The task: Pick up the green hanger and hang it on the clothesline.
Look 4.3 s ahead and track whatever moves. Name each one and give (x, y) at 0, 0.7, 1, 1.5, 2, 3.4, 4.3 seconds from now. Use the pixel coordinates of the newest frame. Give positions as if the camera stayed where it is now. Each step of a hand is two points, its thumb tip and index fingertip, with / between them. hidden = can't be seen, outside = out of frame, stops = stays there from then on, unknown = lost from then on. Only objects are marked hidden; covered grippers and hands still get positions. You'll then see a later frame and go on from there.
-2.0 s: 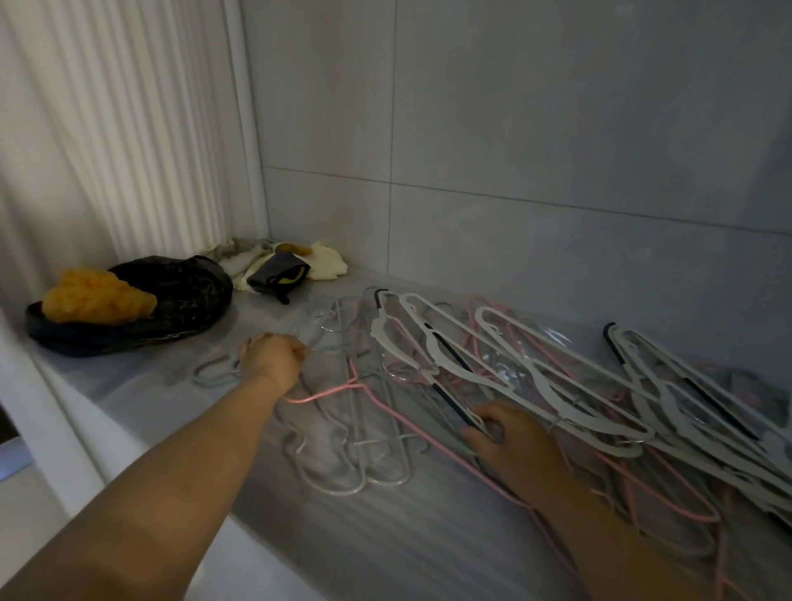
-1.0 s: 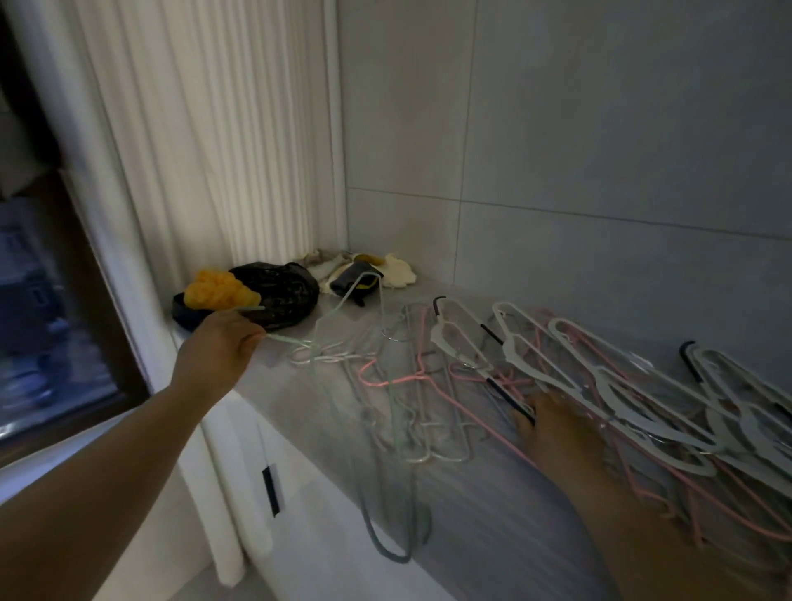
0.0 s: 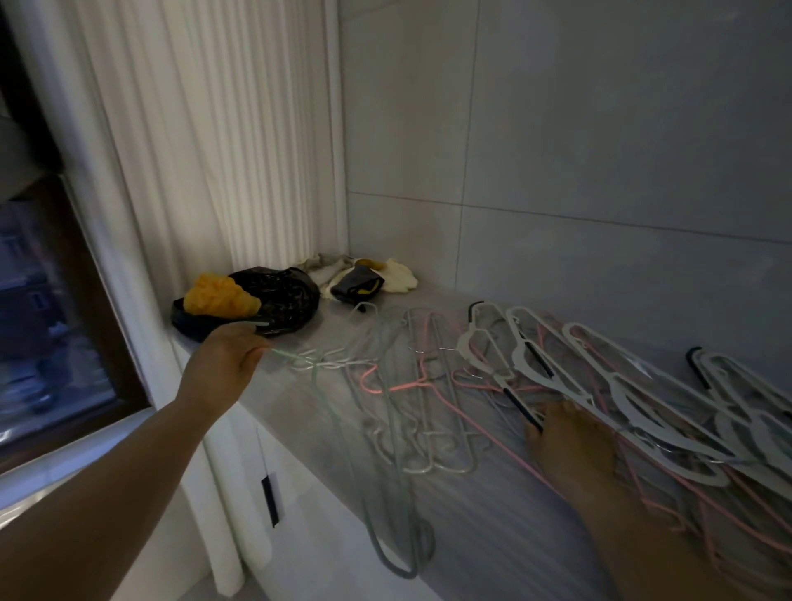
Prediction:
green wire hanger: (365, 415) (313, 433) (263, 459) outside hidden hidden hidden
left hand: (255, 355)/(260, 357) (206, 338)/(219, 327) (152, 420)/(135, 342) unknown
right hand: (525, 412)/(541, 407) (320, 324)/(301, 303) (289, 363)/(281, 360) outside unknown

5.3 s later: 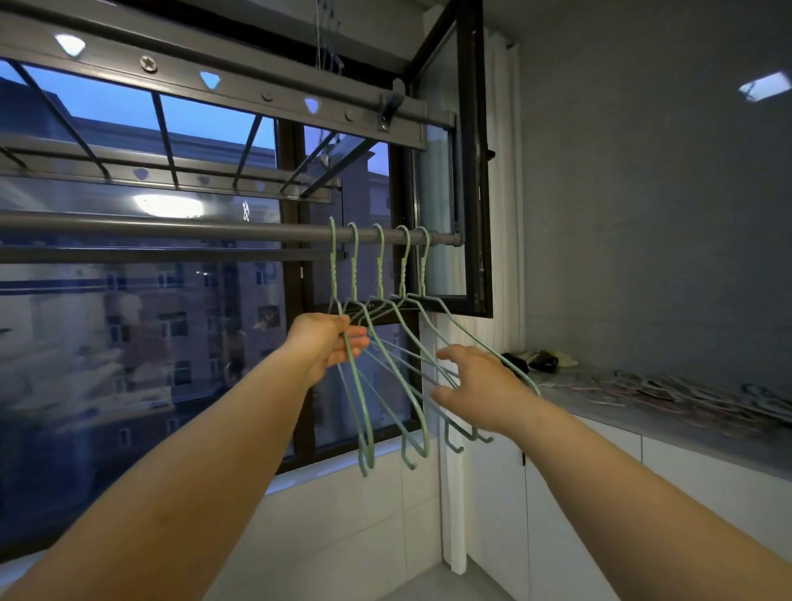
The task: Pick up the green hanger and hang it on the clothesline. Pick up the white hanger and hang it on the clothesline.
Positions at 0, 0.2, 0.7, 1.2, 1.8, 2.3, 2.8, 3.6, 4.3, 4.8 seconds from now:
green wire hanger: (353, 384) (358, 385) (322, 394) (330, 381) stops
white plastic hanger: hidden hidden hidden hidden hidden hidden hidden (769, 389) (767, 394) (760, 375)
left hand: (345, 322)/(350, 323) (351, 325)/(354, 326) (319, 329)/(326, 328) (279, 344)/(294, 349) (495, 521)/(508, 534) (710, 552)/(737, 564) (712, 498)/(721, 506) (671, 418)/(660, 424) (665, 428)/(659, 432) (669, 425)/(664, 432)
right hand: (423, 383)/(430, 344) (434, 386)/(438, 353) (414, 393)/(424, 364) (422, 382)/(439, 346) (685, 486)/(669, 466) outside outside (776, 416)/(786, 412) (784, 412)/(790, 419) (768, 388)/(770, 394)

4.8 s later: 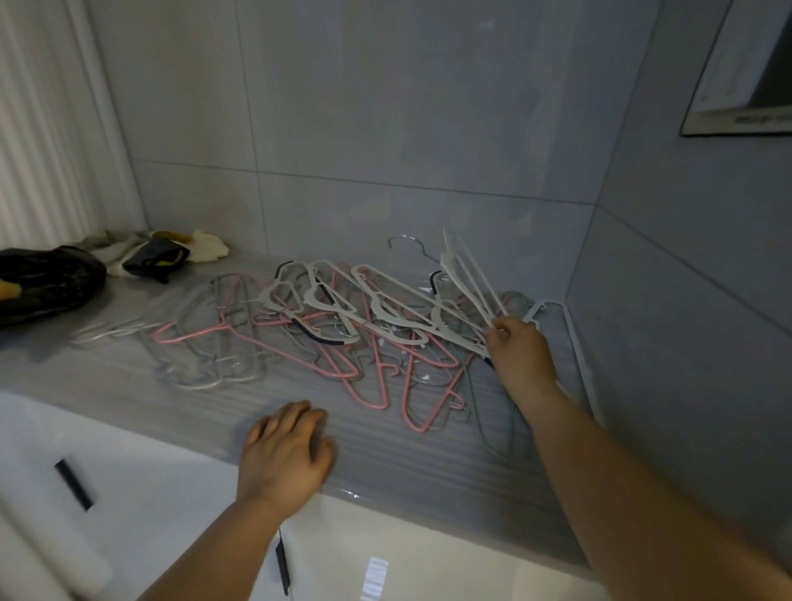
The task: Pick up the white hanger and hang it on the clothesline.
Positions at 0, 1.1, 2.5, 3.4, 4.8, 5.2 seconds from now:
white plastic hanger: (483, 300) outside hidden hidden hidden hidden
left hand: (331, 443)/(327, 433) outside unknown
right hand: (490, 325)/(488, 330) outside unknown

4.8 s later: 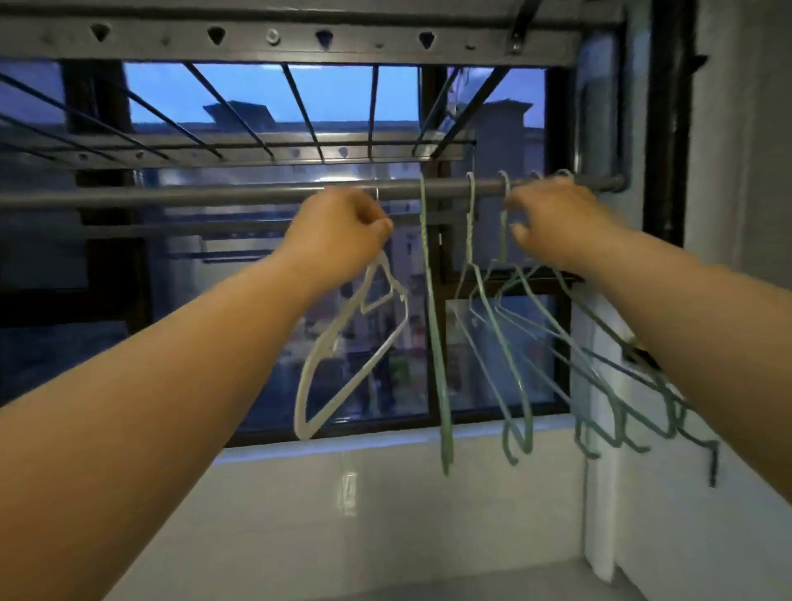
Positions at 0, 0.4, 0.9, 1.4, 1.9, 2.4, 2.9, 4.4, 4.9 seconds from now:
left hand: (391, 212)/(395, 219) outside outside outside outside outside outside outside (744, 416)/(769, 429)
right hand: (509, 215)/(503, 196) outside outside outside outside outside outside outside (789, 510)/outside

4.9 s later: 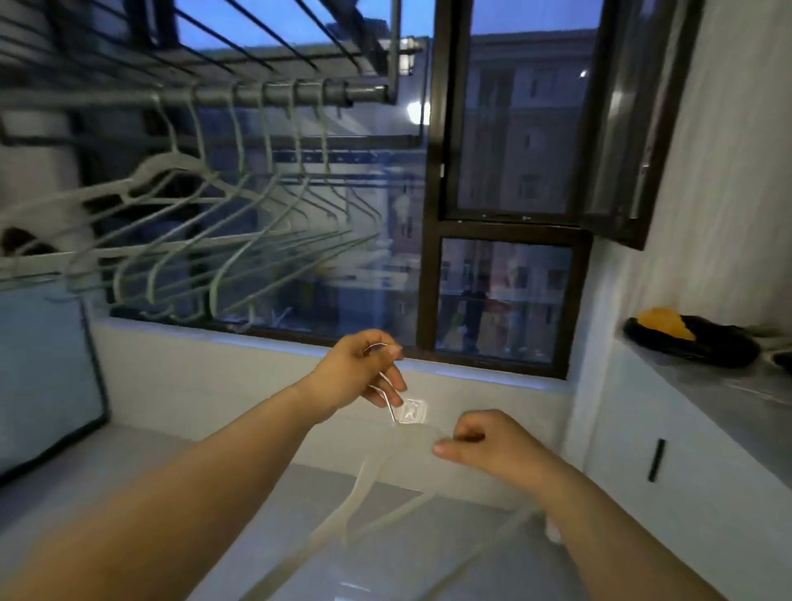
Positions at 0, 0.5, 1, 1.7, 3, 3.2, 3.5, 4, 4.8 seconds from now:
white plastic hanger: (402, 502) outside outside (2, 200) (81, 199) (41, 198) (31, 226) (31, 226) hidden
left hand: (401, 345)/(404, 358) outside outside (51, 191)/(60, 201) (134, 171)/(124, 184) (112, 139)/(116, 158) (88, 111)/(100, 132) (191, 60)/(187, 94) outside
right hand: (423, 440)/(458, 456) (70, 439)/(96, 439) outside (176, 98)/(172, 66) (197, 124)/(189, 84) (196, 124)/(187, 81) (197, 105)/(206, 80) (388, 168)/(404, 176) outside

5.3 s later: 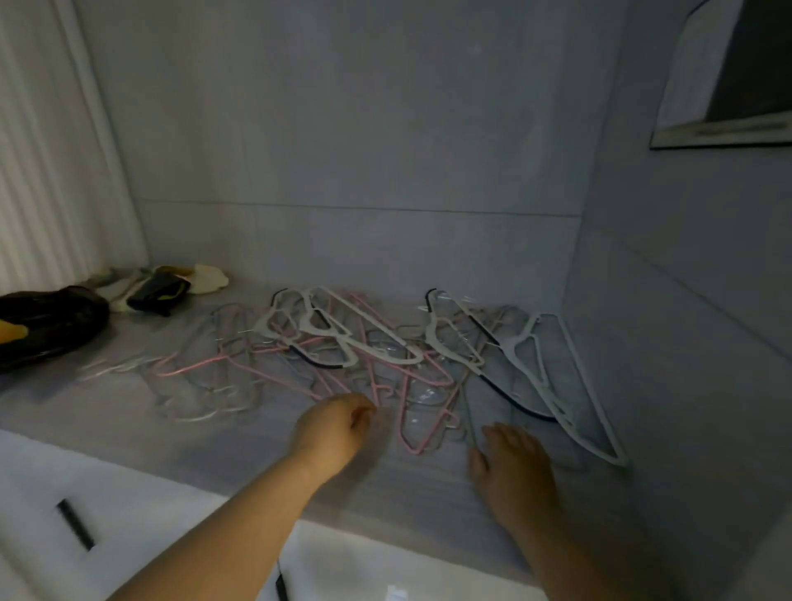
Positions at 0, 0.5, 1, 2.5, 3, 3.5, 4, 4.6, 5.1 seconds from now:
white plastic hanger: (557, 378) (557, 378) (557, 378) (452, 324) (272, 480) hidden hidden hidden hidden
left hand: (365, 404)/(374, 398) (436, 355)/(434, 336) (415, 432)/(415, 391) (430, 333)/(424, 326) (200, 506)/(227, 488) unknown
right hand: (471, 442)/(480, 431) (467, 444)/(474, 471) (502, 434)/(510, 432) (435, 398)/(435, 373) (317, 486)/(312, 426) unknown

